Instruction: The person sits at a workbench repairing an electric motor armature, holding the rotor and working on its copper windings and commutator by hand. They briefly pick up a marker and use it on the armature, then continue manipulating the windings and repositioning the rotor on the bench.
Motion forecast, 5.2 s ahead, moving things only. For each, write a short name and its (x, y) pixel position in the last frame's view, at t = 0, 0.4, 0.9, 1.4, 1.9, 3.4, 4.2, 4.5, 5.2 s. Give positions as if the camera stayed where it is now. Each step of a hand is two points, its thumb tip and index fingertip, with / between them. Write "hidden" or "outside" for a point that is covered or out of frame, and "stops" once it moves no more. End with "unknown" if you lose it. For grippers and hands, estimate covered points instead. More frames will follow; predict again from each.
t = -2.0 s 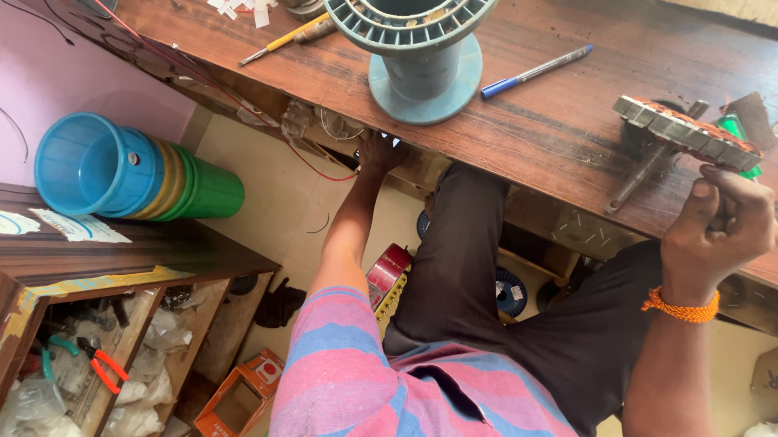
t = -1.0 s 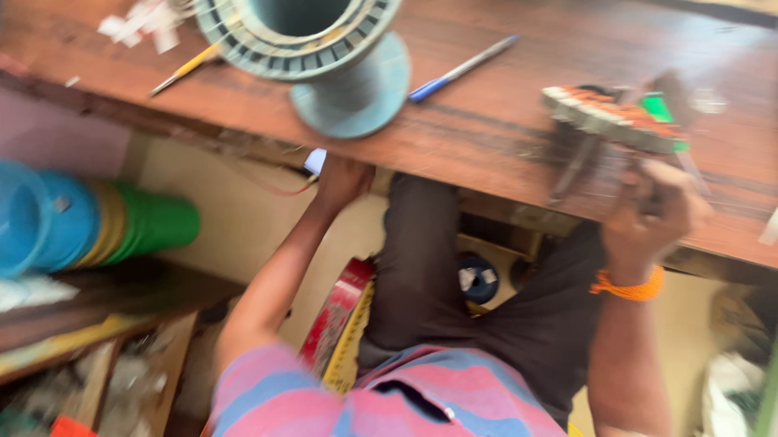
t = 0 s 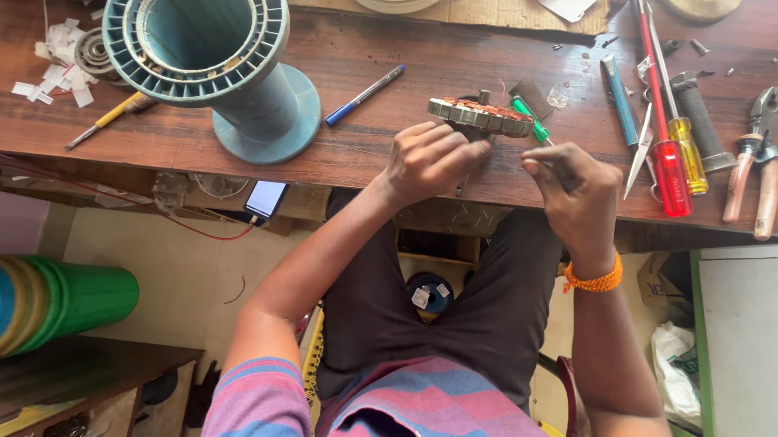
left hand: (475, 150)/(480, 146) (482, 137)/(472, 139) (496, 146)/(511, 115) (491, 140)/(499, 99) (489, 145)/(481, 142) (487, 141)/(504, 90) outside unknown
right hand: (526, 158)/(530, 152) (504, 93)/(507, 94) (526, 99)/(526, 98) (503, 153)/(509, 151) (512, 165)/(515, 165) (505, 154)/(505, 149) (494, 156)/(499, 160) (495, 151)/(495, 151) (488, 160)/(489, 158)

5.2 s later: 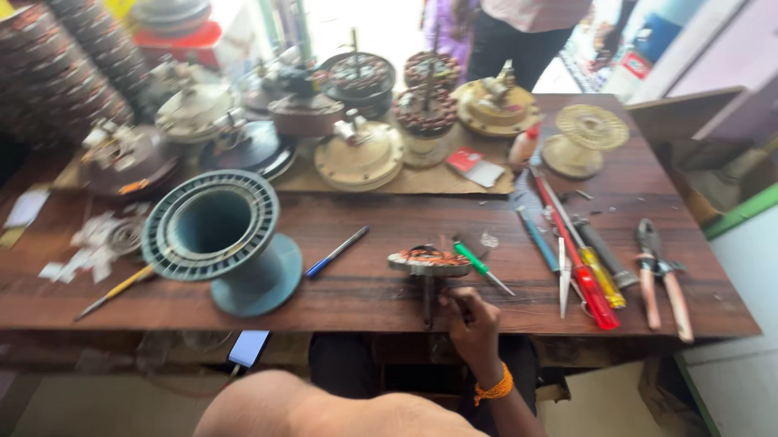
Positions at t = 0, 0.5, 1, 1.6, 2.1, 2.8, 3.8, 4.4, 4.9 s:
left hand: (460, 435)/(472, 434) (470, 356)/(484, 338) (401, 299)/(402, 289) (413, 300)/(409, 291) (399, 285)/(397, 277) (418, 327)/(408, 283) (435, 276)/(419, 281) (420, 291)/(415, 282) (428, 302)/(444, 284)

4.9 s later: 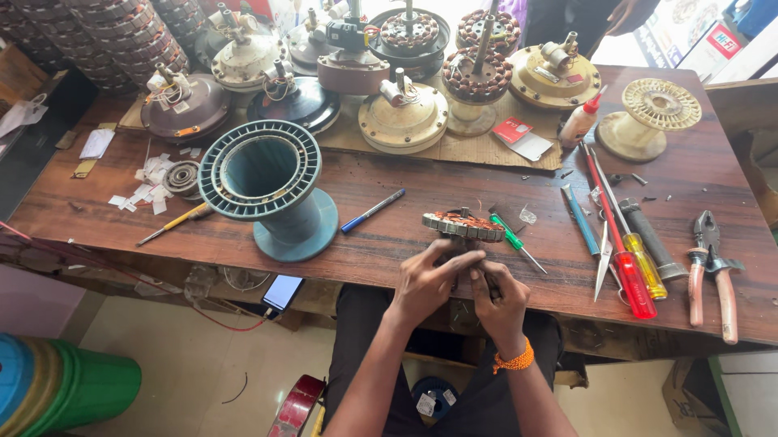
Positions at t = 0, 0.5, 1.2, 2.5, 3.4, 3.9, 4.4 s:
left hand: (458, 268)/(476, 251) (458, 261)/(480, 244) (469, 253)/(468, 246) (468, 246)/(466, 251) (478, 242)/(467, 226) (476, 249)/(487, 220) (469, 250)/(483, 221)
right hand: (475, 270)/(480, 264) (477, 272)/(482, 263) (504, 264)/(510, 248) (476, 224)/(477, 216) (476, 199)/(493, 200) (491, 199)/(506, 199) (504, 242)/(506, 238)

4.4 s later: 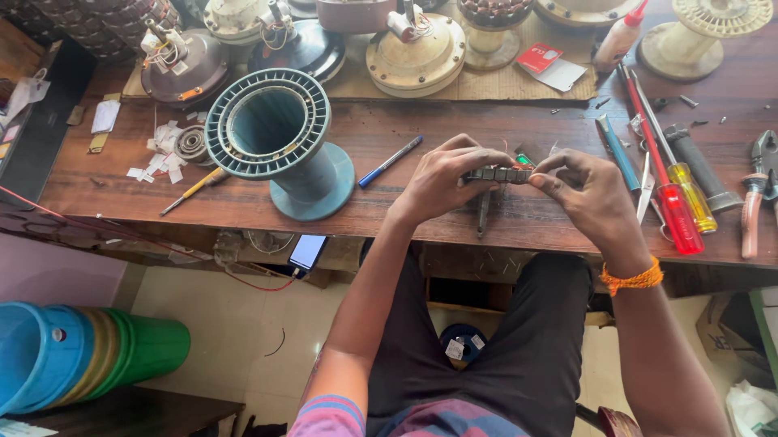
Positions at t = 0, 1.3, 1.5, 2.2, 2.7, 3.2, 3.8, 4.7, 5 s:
left hand: (497, 190)/(512, 157) (498, 198)/(512, 185) (498, 195)/(503, 187) (495, 189)/(480, 188) (508, 191)/(491, 180) (507, 185)/(492, 173) (500, 191)/(493, 190) (511, 188)/(488, 181) (509, 188)/(489, 174)
right hand: (535, 178)/(536, 175) (505, 210)/(507, 203) (515, 212)/(519, 206) (503, 158)/(505, 153) (533, 162)/(535, 157) (519, 192)/(521, 187) (528, 204)/(530, 200) (533, 172)/(537, 168) (532, 176)/(538, 175)

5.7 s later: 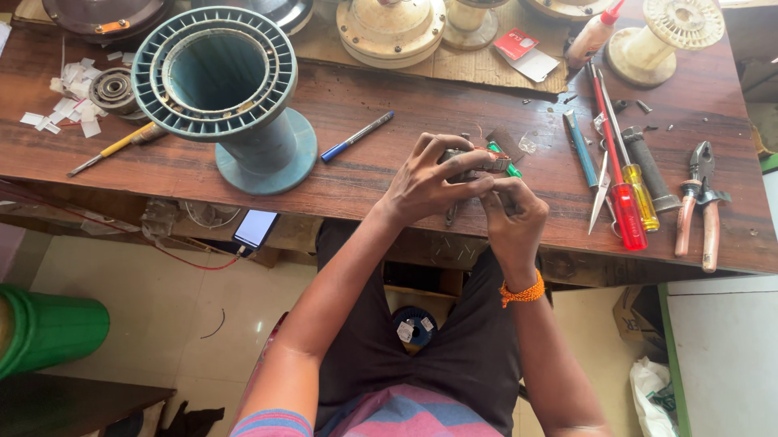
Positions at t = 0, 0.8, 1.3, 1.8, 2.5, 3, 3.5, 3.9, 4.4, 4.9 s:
left hand: (474, 186)/(488, 180) (467, 177)/(458, 172) (470, 176)/(460, 174) (479, 176)/(459, 165) (473, 178)/(465, 177) (468, 174)/(456, 173) (481, 177)/(465, 172) (481, 174)/(462, 168) (478, 186)/(483, 180) (471, 176)/(460, 174)
right hand: (482, 187)/(484, 186) (475, 145)/(481, 141) (490, 143)/(492, 141) (498, 171)/(503, 171) (495, 195)/(496, 195) (479, 138)/(482, 137) (501, 150)/(505, 147) (498, 174)/(503, 175) (478, 191)/(486, 195) (490, 159)/(494, 157)

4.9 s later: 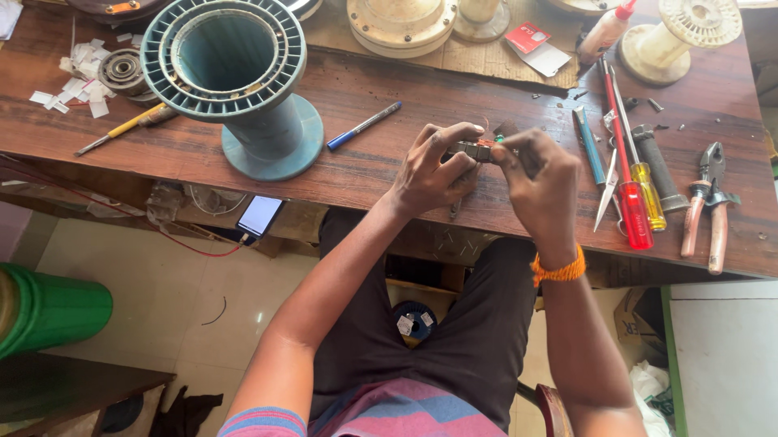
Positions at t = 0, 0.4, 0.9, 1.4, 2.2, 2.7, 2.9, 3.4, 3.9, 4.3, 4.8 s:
left hand: (477, 168)/(465, 165) (476, 169)/(465, 164) (488, 170)/(473, 161) (488, 168)/(467, 159) (480, 169)/(466, 168) (477, 166)/(464, 164) (476, 165)/(464, 164) (488, 168)/(469, 158) (487, 179)/(493, 174) (484, 175)/(477, 172) (480, 173)/(465, 169)
right hand: (496, 151)/(500, 149) (485, 129)/(489, 130) (509, 144)/(512, 142) (499, 171)/(503, 168) (506, 174)/(507, 171) (485, 128)/(490, 128) (492, 127)/(497, 127) (523, 158)/(528, 157) (489, 190)/(493, 190) (500, 188)/(504, 187) (499, 178)/(502, 174)

